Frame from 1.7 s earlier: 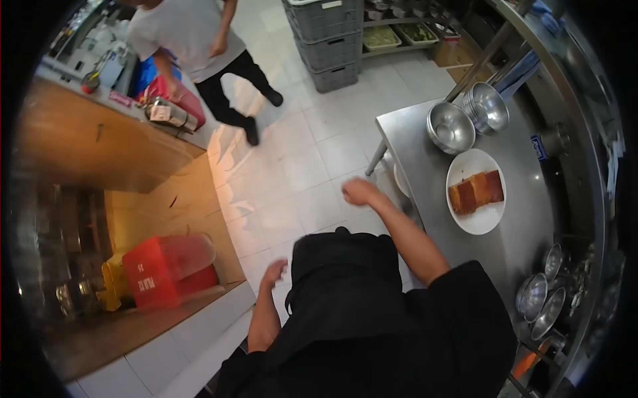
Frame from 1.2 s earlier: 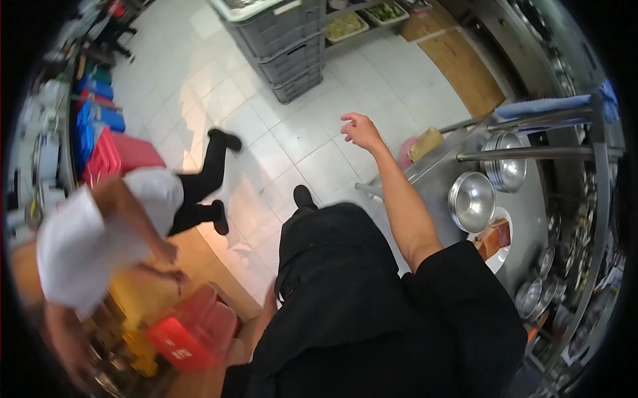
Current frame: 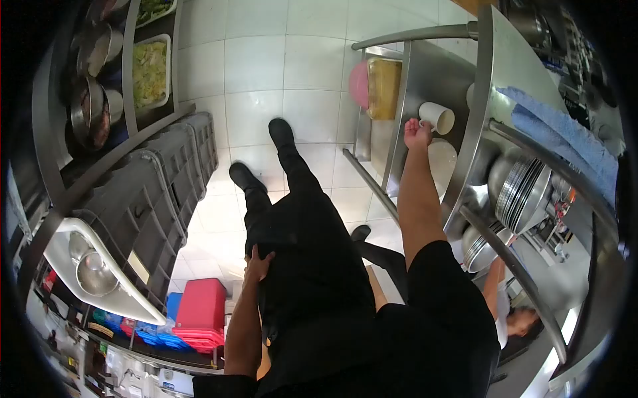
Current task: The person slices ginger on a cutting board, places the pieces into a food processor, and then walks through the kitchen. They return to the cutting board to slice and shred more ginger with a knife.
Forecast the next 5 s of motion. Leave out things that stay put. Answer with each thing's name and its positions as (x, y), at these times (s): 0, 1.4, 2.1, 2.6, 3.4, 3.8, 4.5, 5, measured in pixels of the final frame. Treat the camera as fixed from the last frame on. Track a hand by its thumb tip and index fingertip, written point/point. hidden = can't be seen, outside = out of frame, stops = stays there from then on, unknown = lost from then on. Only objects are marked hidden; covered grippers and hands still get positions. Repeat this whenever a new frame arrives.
left hand: (274, 252)/(252, 244) (253, 255)/(246, 255) (266, 293)/(263, 258) (240, 286)/(231, 281) (305, 246)/(297, 242) (355, 255)/(353, 249) (481, 245)/(481, 240) (496, 236)/(494, 232)
right hand: (426, 119)/(418, 119) (432, 123)/(414, 120) (284, 149)/(282, 140) (341, 203)/(340, 207) (363, 278)/(360, 273) (405, 289)/(403, 285) (400, 283)/(398, 279) (465, 272)/(464, 270)

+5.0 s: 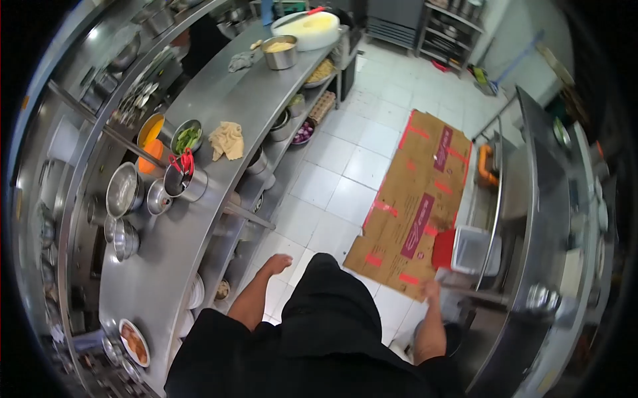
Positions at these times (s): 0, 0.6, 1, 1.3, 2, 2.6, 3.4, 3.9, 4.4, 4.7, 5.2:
left hand: (292, 263)/(292, 261) (335, 181)/(331, 182) (362, 68)/(360, 66) (354, 45)/(351, 44) (324, 27)/(307, 23) (317, 28)/(303, 24) (321, 24)/(305, 21) (311, 26)/(309, 23) stops
right hand: (423, 282)/(419, 281) (429, 157)/(426, 164) (413, 81)/(414, 85) (351, 18)/(349, 17) (316, 16)/(312, 15) (328, 9)/(314, 9) (327, 14)/(326, 14) (321, 18)/(320, 17) stops

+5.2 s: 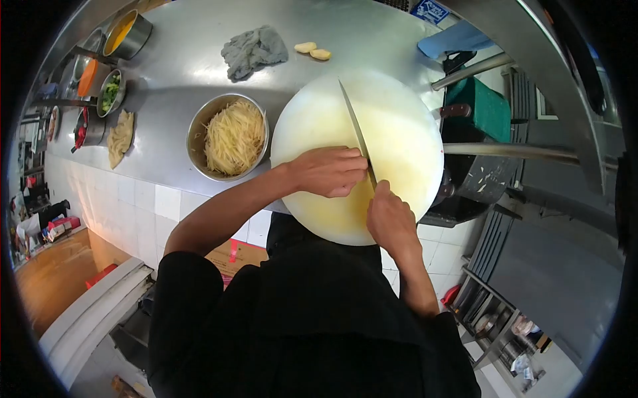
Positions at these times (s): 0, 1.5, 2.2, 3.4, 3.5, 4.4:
red-handled chef's knife: (363, 145) (360, 145) (357, 143) (355, 148) (354, 146) (354, 157)
right hand: (375, 203)/(380, 198) (371, 207)/(377, 202) (371, 201)/(378, 197) (368, 210)/(374, 204) (367, 208)/(373, 202) (369, 219)/(374, 213)

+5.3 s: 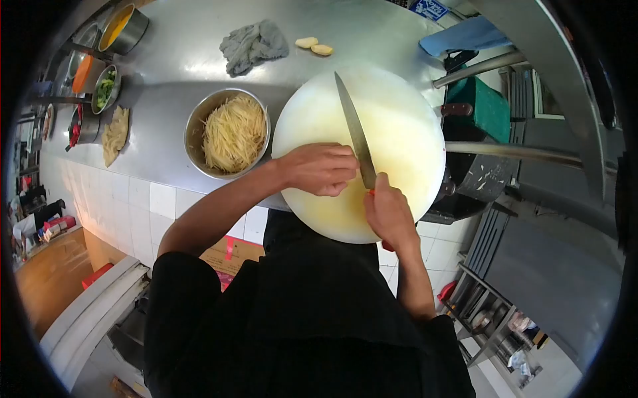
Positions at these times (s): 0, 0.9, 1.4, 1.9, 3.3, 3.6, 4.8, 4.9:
right hand: (372, 194)/(380, 190) (369, 205)/(375, 200) (372, 211)/(377, 206) (367, 205)/(372, 200) (367, 211)/(373, 205) (364, 210)/(369, 204) (363, 201)/(370, 196) (363, 211)/(369, 205)

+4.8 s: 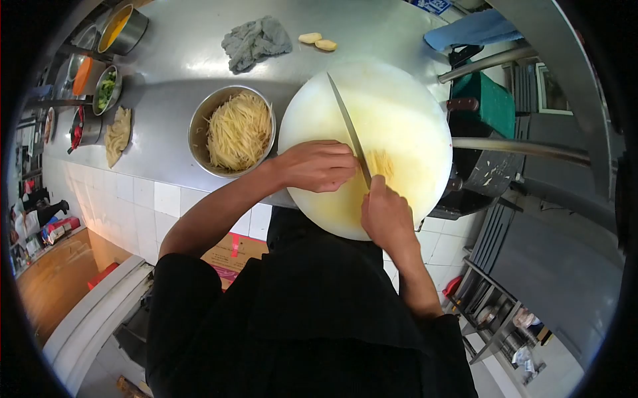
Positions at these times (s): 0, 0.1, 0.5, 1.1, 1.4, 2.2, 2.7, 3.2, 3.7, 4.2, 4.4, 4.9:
stack of ginger slices: (372, 164) (371, 164) (369, 164) (369, 165) (368, 165) (374, 163) (350, 165) (349, 169) (347, 172) (345, 172) (351, 175) (353, 166)
left hand: (338, 178)/(345, 174) (340, 178)/(346, 174) (341, 177)/(345, 174) (340, 176)/(346, 174) (338, 178)/(345, 174) (340, 178)/(348, 173) (329, 174)/(343, 165) (335, 184)/(345, 168) (348, 183)/(349, 158) (344, 182)/(351, 163) (339, 184)/(349, 175) (339, 177)/(347, 172)

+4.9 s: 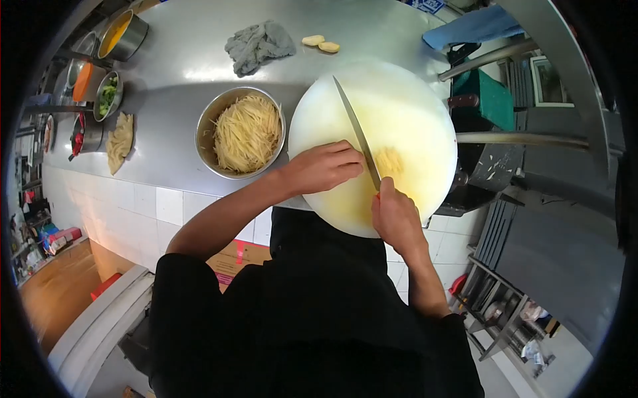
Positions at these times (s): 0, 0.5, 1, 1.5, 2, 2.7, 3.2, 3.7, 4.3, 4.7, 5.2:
red-handled chef's knife: (364, 143) (370, 143) (363, 145) (357, 133) (358, 135) (363, 140) (361, 139) (359, 136) (361, 139) (363, 148) (355, 134)
left hand: (350, 176)/(357, 170) (343, 173)/(353, 169) (345, 175)/(358, 168) (347, 176)/(356, 169) (346, 176)/(357, 169) (347, 173)/(354, 155) (351, 177)/(361, 160) (347, 175)/(357, 163) stops

